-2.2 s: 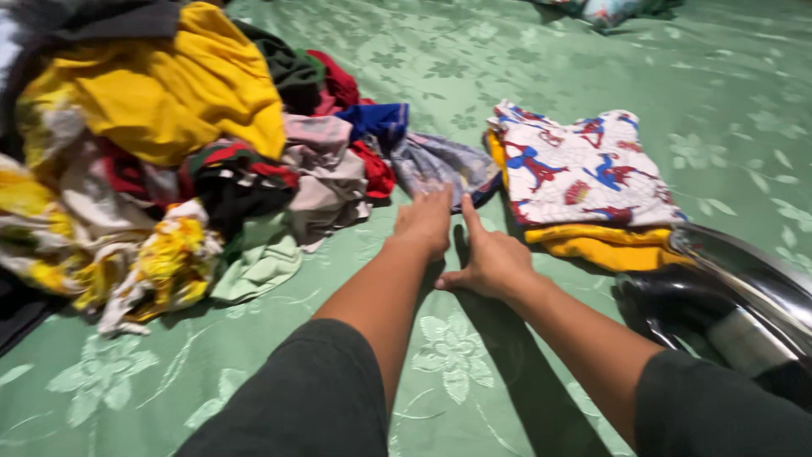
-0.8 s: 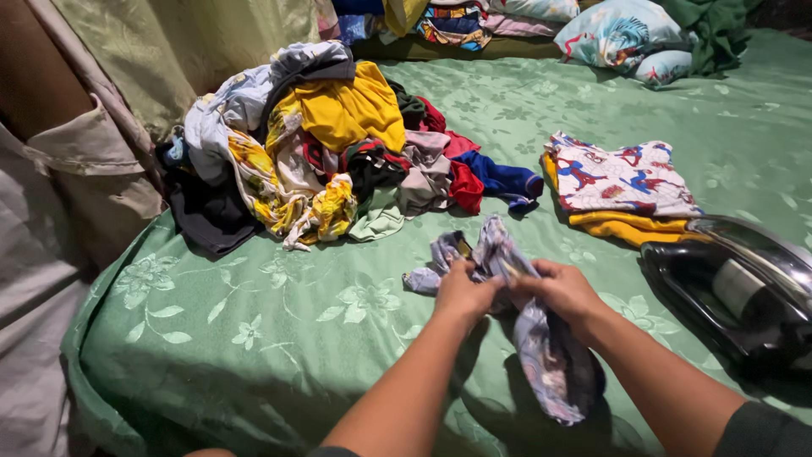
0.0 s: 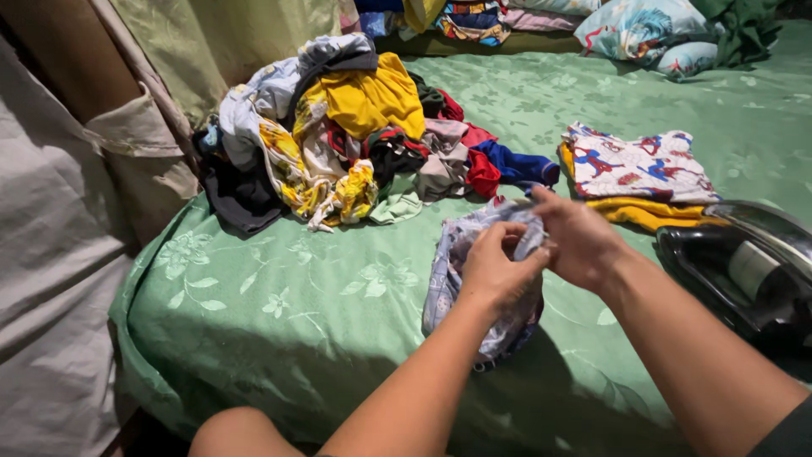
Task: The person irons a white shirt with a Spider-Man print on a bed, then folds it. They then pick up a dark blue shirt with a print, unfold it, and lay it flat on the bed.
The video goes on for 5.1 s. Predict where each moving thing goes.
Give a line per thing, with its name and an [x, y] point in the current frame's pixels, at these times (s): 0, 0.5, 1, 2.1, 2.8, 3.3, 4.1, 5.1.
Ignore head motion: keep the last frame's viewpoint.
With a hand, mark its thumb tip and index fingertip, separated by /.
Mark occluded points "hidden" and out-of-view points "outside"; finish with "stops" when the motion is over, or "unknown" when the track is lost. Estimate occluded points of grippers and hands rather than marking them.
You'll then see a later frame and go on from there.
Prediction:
dark blue car-print shirt: [476, 279] [482, 269] [482, 258] [484, 266] [507, 279] [481, 241] [470, 276] [478, 270]
left hand: [543, 249]/[522, 234] [483, 227]/[484, 229] [509, 248]/[500, 240] [410, 195]/[427, 193] [462, 217]/[467, 219] [397, 192]/[417, 192] [471, 277]/[454, 257] [414, 205]/[430, 202]
right hand: [538, 213]/[529, 185] [510, 236]/[506, 223] [523, 225]/[523, 221] [514, 243]/[515, 241] [530, 203]/[544, 200] [544, 201]/[543, 206] [484, 265]/[498, 247] [490, 221]/[492, 215]

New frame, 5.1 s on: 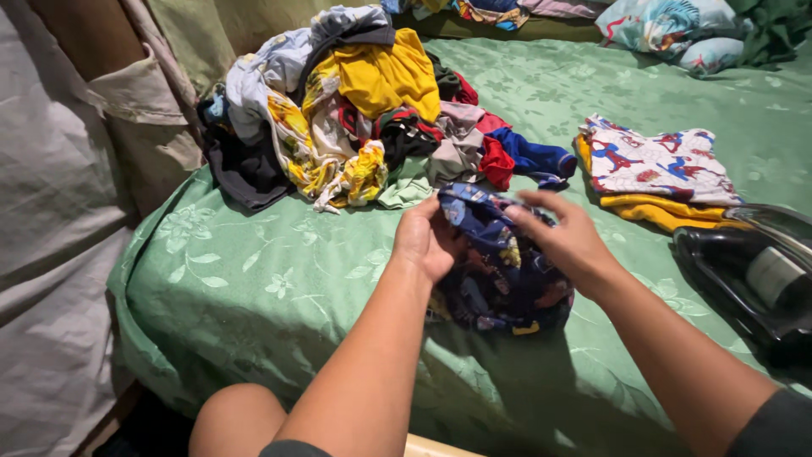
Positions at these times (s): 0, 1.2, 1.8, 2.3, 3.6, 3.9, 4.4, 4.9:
dark blue car-print shirt: [501, 264] [510, 259] [519, 265] [522, 276] [517, 268] [524, 278] [488, 245] [477, 254]
left hand: [441, 192]/[458, 191] [467, 182]/[464, 175] [489, 196]/[476, 183] [498, 176]/[497, 195] [480, 199]/[487, 176] [517, 219]/[517, 234] [375, 165]/[377, 175] [457, 223]/[457, 212]
right hand: [521, 214]/[522, 208] [527, 199]/[527, 196] [565, 172]/[556, 187] [523, 185]/[526, 210] [564, 171]/[562, 178] [546, 173]/[541, 167] [571, 221]/[564, 218] [510, 269]/[522, 227]

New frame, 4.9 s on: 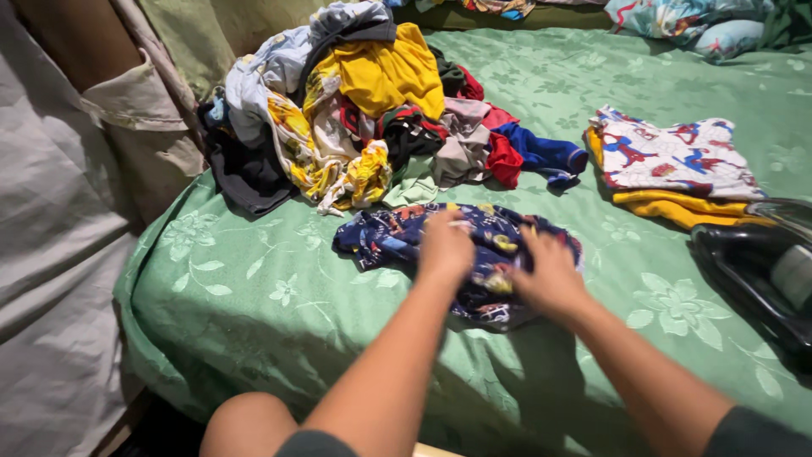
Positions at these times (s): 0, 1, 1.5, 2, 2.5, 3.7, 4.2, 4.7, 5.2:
dark blue car-print shirt: [480, 258] [479, 262] [467, 268] [477, 265] [498, 270] [503, 276] stops
left hand: [458, 226]/[458, 215] [407, 202]/[402, 216] [490, 250]/[500, 245] [519, 281]/[508, 275] [507, 231]/[501, 238] [519, 208]/[506, 221] [512, 204]/[513, 200] [501, 193]/[496, 194] [514, 197]/[499, 196]
right hand: [514, 273]/[526, 229] [573, 253]/[579, 231] [541, 258]/[543, 242] [556, 279]/[556, 263] [551, 228]/[553, 212] [531, 187]/[525, 196] [545, 191]/[534, 191] [555, 184]/[549, 192] [527, 211]/[522, 203]

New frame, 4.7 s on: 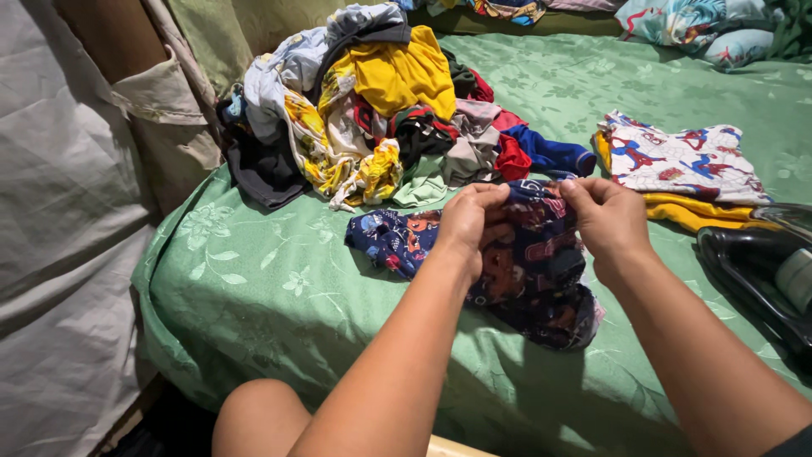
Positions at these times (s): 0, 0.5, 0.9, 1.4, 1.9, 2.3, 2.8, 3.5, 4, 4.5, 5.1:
dark blue car-print shirt: [510, 264] [513, 269] [502, 266] [506, 268] [508, 263] [509, 265] [500, 263] [480, 251] [523, 136] [502, 216] [512, 264]
left hand: [508, 191]/[503, 192] [521, 194]/[506, 193] [471, 177]/[478, 188] [497, 188]/[492, 183] [489, 169]/[493, 172] [502, 165]/[501, 168] [471, 184]/[480, 191] [469, 245]/[457, 248] [433, 145]/[421, 110] [424, 207]/[437, 207] [438, 259]/[430, 245]
right hand: [561, 183]/[555, 191] [533, 208]/[528, 201] [562, 202]/[556, 195] [532, 201]/[533, 195] [556, 188]/[554, 190] [535, 188]/[531, 188] [541, 197]/[540, 189] [518, 246]/[520, 257] [649, 183]/[644, 162] [592, 257]/[611, 266] [618, 241]/[630, 222]

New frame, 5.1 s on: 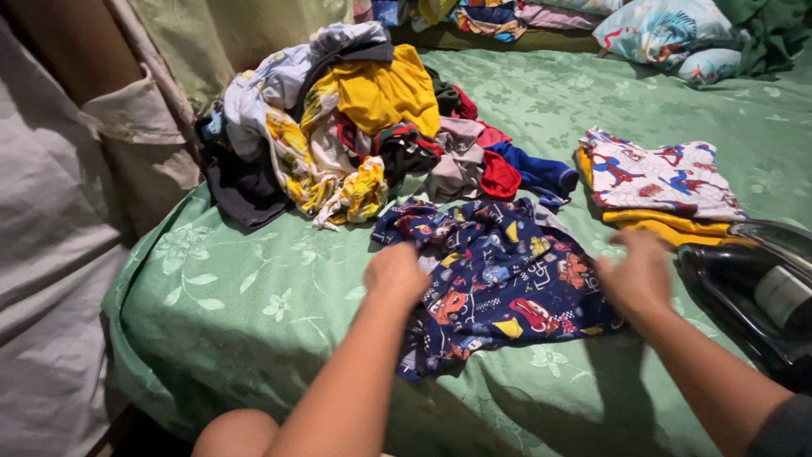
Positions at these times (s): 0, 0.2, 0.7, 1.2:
dark blue car-print shirt: [497, 282] [495, 282] [497, 316] [494, 302]
left hand: [423, 278]/[415, 263] [455, 308]/[464, 274] [424, 268]/[404, 286] [406, 212]/[401, 208]
right hand: [600, 258]/[611, 239] [575, 291]/[558, 269] [558, 276]/[560, 278] [613, 217]/[615, 211]

